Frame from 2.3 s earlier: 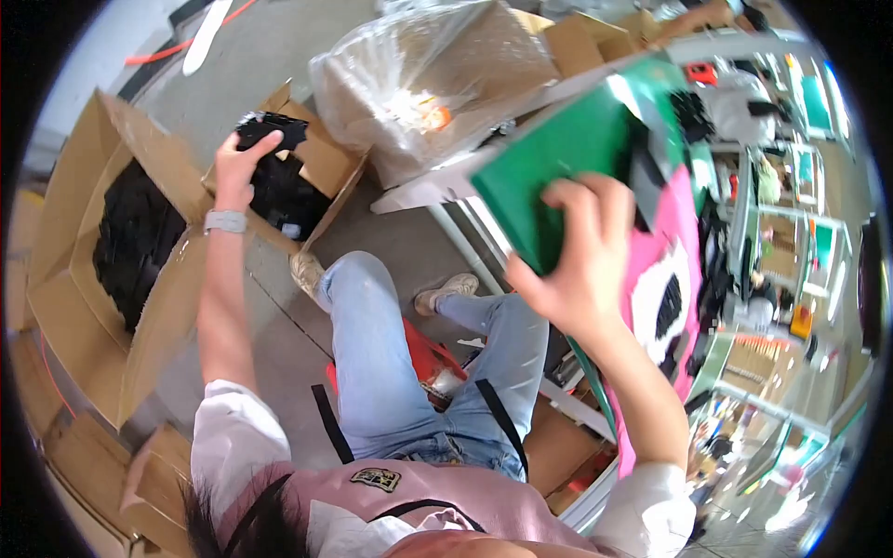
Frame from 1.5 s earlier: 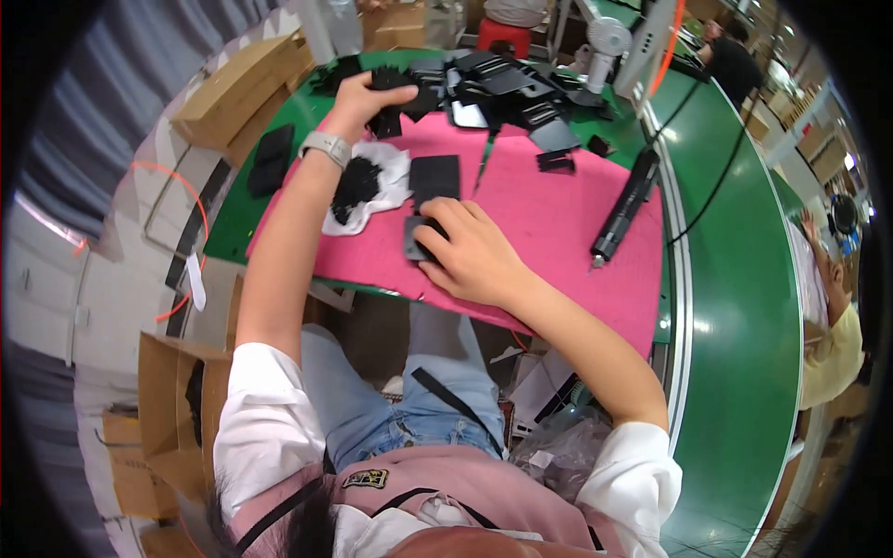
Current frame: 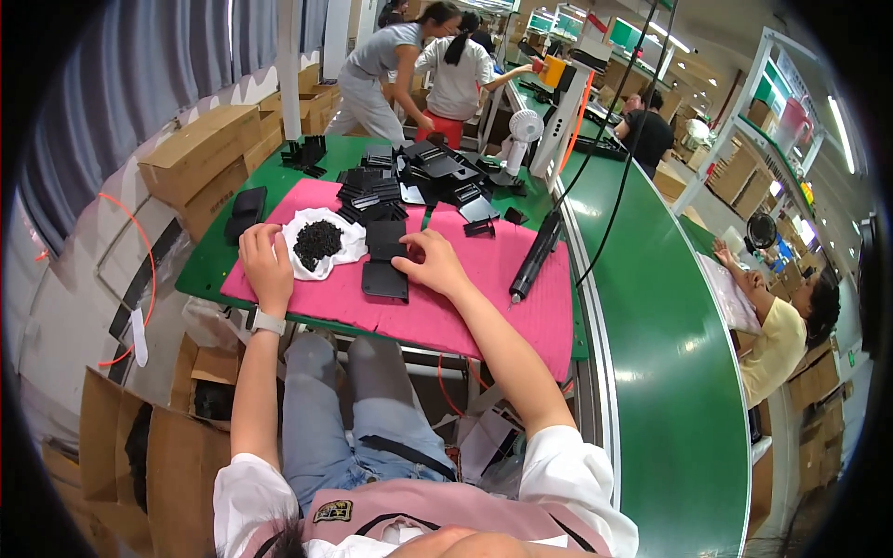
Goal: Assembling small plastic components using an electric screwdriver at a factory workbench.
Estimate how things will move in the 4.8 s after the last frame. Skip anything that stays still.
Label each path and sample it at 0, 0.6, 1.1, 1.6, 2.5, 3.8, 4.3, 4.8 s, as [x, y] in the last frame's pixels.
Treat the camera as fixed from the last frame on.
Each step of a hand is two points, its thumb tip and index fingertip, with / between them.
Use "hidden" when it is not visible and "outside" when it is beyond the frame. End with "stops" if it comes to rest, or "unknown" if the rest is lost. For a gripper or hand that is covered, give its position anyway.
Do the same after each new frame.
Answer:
black electric screwdriver: [537, 255] [537, 255] [537, 255] [537, 255] [550, 267] [488, 216] [481, 213] [462, 186]
tiny black screw: hidden hidden hidden hidden hidden [413, 254] [413, 253] [392, 214]
left hand: [279, 233]/[277, 228] [276, 241]/[275, 241] [315, 243]/[306, 235] [323, 223]/[321, 221] [302, 199]/[310, 209] [406, 253]/[407, 255] [405, 249]/[406, 249] [383, 241]/[371, 234]
right hand: [397, 262]/[406, 242] [392, 261]/[401, 242] [402, 268]/[408, 245] [404, 271]/[408, 246] [531, 262]/[565, 265] [532, 199]/[509, 176] [530, 187]/[499, 163] [452, 171]/[453, 157]

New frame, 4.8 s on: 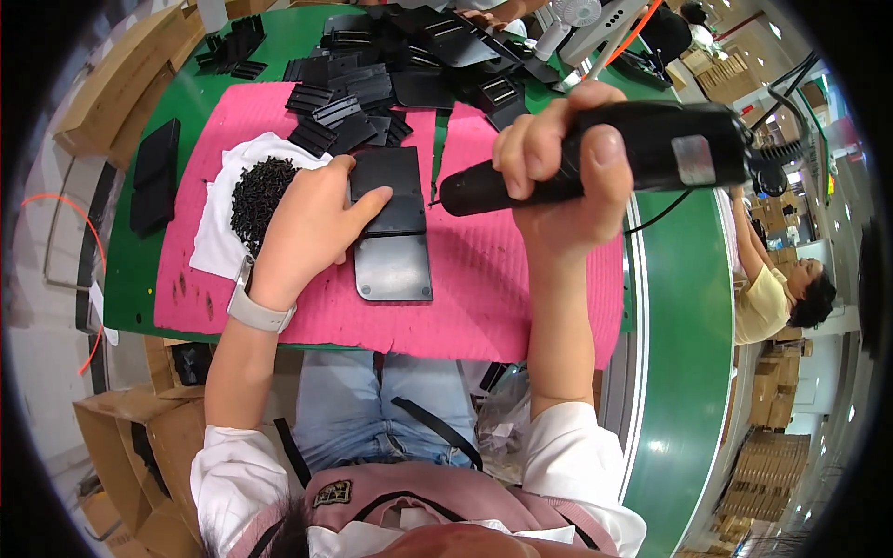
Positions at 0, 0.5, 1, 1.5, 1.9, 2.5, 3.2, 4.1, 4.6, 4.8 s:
black electric screwdriver: [586, 158] [557, 144] [520, 96] [511, 99] [504, 106] [561, 170] [594, 178] [572, 154] [495, 98] [477, 94]
tiny black screw: hidden hidden hidden hidden hidden hidden [413, 192] [415, 230] hidden hidden
left hand: [380, 190]/[354, 170] [382, 194]/[371, 167] [387, 200]/[372, 185] [388, 199]/[373, 202] [387, 199]/[371, 203] [342, 122]/[427, 157] [397, 187]/[397, 185] [410, 240]/[406, 224] [374, 186]/[354, 207] [376, 195]/[357, 204]
right hand: [594, 141]/[574, 88] [542, 118]/[531, 85] [457, 84]/[459, 93] [442, 96]/[442, 91] [417, 116]/[431, 105] [670, 179]/[600, 96] [708, 186]/[655, 114] [652, 114]/[594, 79] [431, 97]/[425, 78] [406, 98]/[408, 77]

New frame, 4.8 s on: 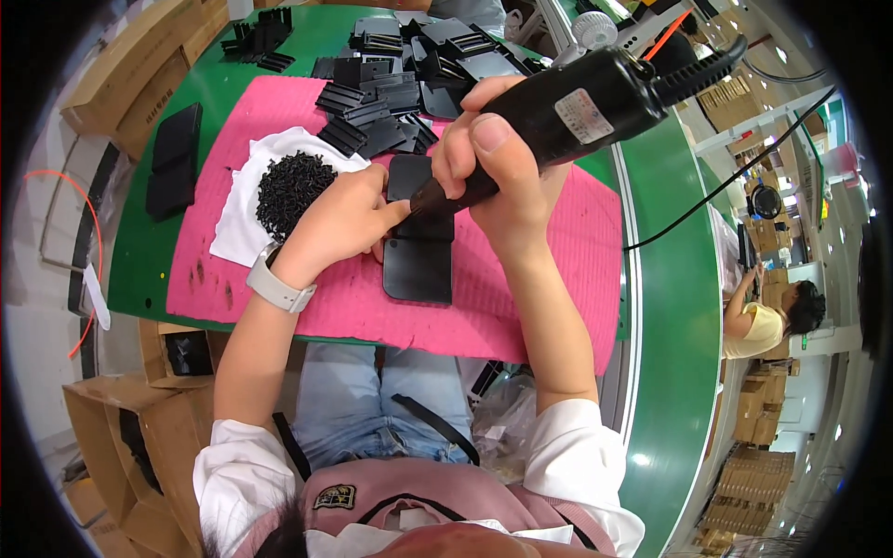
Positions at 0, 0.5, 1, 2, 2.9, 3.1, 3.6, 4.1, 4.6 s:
black electric screwdriver: [537, 128] [495, 110] [505, 127] hidden [619, 245] stops
black plastic stand plate: [419, 230] [419, 234] [419, 236] [460, 228] [132, 351] [118, 406] hidden hidden hidden
black plastic stand plate: hidden hidden hidden hidden hidden hidden [463, 57] [474, 40] [301, 230]
left hand: [407, 199]/[386, 206] [402, 207]/[385, 201] [398, 210]/[383, 204] [437, 241]/[442, 157] [112, 376]/[128, 362] [104, 445]/[108, 432] [131, 430]/[133, 421] [123, 320]/[124, 311] [279, 231]/[278, 183]
right hand: [475, 121]/[470, 100] [406, 131]/[419, 119] [417, 140]/[428, 120] [540, 228]/[571, 152] [356, 332]/[344, 289] [368, 338]/[367, 329] [392, 159]/[390, 139] [467, 69]/[503, 41] [364, 256]/[384, 186]

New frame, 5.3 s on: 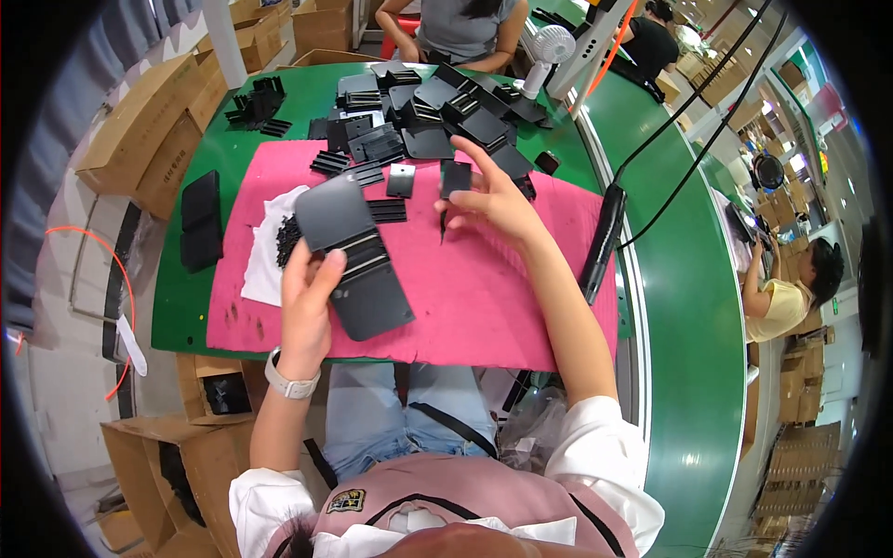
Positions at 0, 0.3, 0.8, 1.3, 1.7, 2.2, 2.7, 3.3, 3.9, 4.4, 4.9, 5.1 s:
black electric screwdriver: [601, 246] [601, 246] [601, 246] [601, 246] [601, 246] [601, 246] [594, 241] [588, 203] [558, 198] [570, 195] [550, 187] [552, 189]
black plastic stand plate: [354, 257] [425, 197] [436, 206] [429, 218] [440, 263] [449, 275] stops
small black plastic bracket: [455, 180] [496, 186] [449, 217] [433, 224] [446, 266] [457, 272] stops
tiny black screw: hidden hidden hidden hidden hidden hidden hidden [460, 253] [445, 272] [480, 246] hidden hidden
left hand: [340, 251]/[341, 219] [418, 198]/[416, 179] [427, 220]/[419, 186] [429, 230]/[419, 191] [406, 244]/[393, 220] [293, 235]/[288, 232] [319, 230]/[316, 232] [439, 257]/[454, 255] [441, 276]/[450, 270] [435, 266]/[408, 238] [438, 265]/[420, 252] [440, 265]/[421, 252]
right hand: [454, 201]/[451, 148] [490, 176]/[489, 149] [455, 215]/[462, 192] [440, 229]/[449, 190] [450, 255]/[459, 242] [522, 250]/[540, 250] [585, 229]/[608, 217] [656, 199]/[611, 131] [599, 181]/[572, 145] [557, 198]/[553, 163] [499, 209]/[506, 188] [507, 202]/[510, 186]

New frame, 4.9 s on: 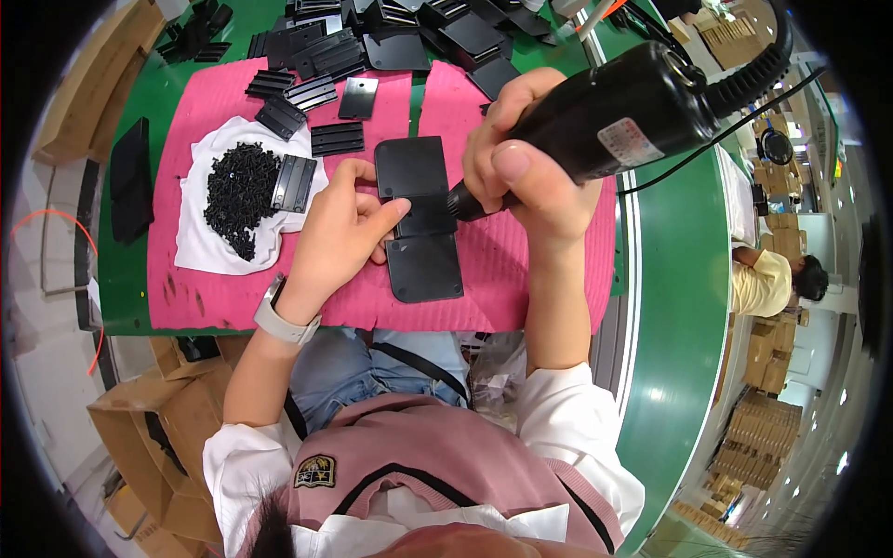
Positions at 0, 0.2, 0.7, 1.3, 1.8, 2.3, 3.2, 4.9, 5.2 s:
black electric screwdriver: [583, 133] [584, 136] [604, 237] [593, 217] [609, 222] [593, 233] [564, 145] [634, 153] [600, 149]
black plastic stand plate: [419, 219] [419, 217] [414, 224] [414, 224] [414, 224] [414, 224] [419, 217] [131, 411] hidden
left hand: [403, 204]/[381, 185] [405, 203]/[383, 185] [329, 176]/[295, 145] [223, 178]/[213, 185] [213, 178]/[212, 171] [360, 250]/[366, 236] [391, 203]/[369, 174] [142, 425]/[142, 419] [178, 473]/[178, 463]
right hand: [494, 152]/[504, 117] [507, 142]/[511, 115] [596, 256]/[575, 148] [537, 224]/[525, 139] [519, 226]/[503, 134] [698, 241]/[645, 159] [518, 141]/[501, 87] [598, 170]/[636, 148] [568, 160]/[610, 128]

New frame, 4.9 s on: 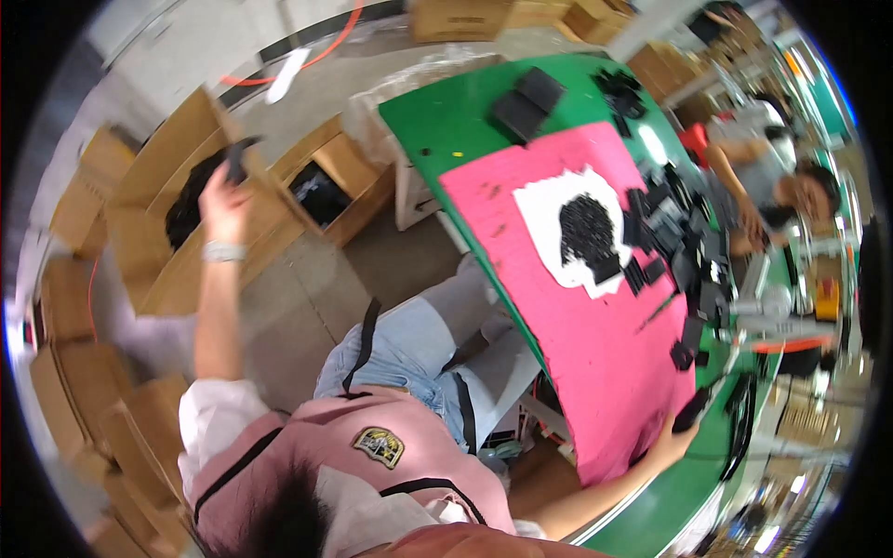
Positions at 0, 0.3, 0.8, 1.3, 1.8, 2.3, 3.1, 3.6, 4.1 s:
black electric screwdriver: [691, 412] [684, 393] [667, 425] [667, 425] [667, 425] [667, 425] [667, 425] [671, 422] [670, 415]
black plastic stand plate: hidden hidden [688, 257] [694, 307] [580, 280] [586, 303] [599, 344] stops
small black plastic bracket: [653, 271] [653, 271] [653, 271] [653, 271] [645, 257] [627, 313] [612, 345] stops
left hand: [227, 177]/[230, 174] [163, 232]/[171, 229] [255, 130]/[260, 123] [570, 257]/[577, 239] [582, 279]/[589, 257] [594, 291]/[597, 280] [584, 247]/[587, 231] [572, 206]/[572, 201] [585, 208]/[583, 204]
right hand: [669, 404]/[696, 409] [670, 384]/[704, 385] [675, 269]/[701, 265] [669, 326]/[695, 324] [631, 252]/[645, 261] [618, 327]/[635, 312] [597, 362]/[615, 352] [671, 416]/[682, 420] [674, 406]/[682, 407]

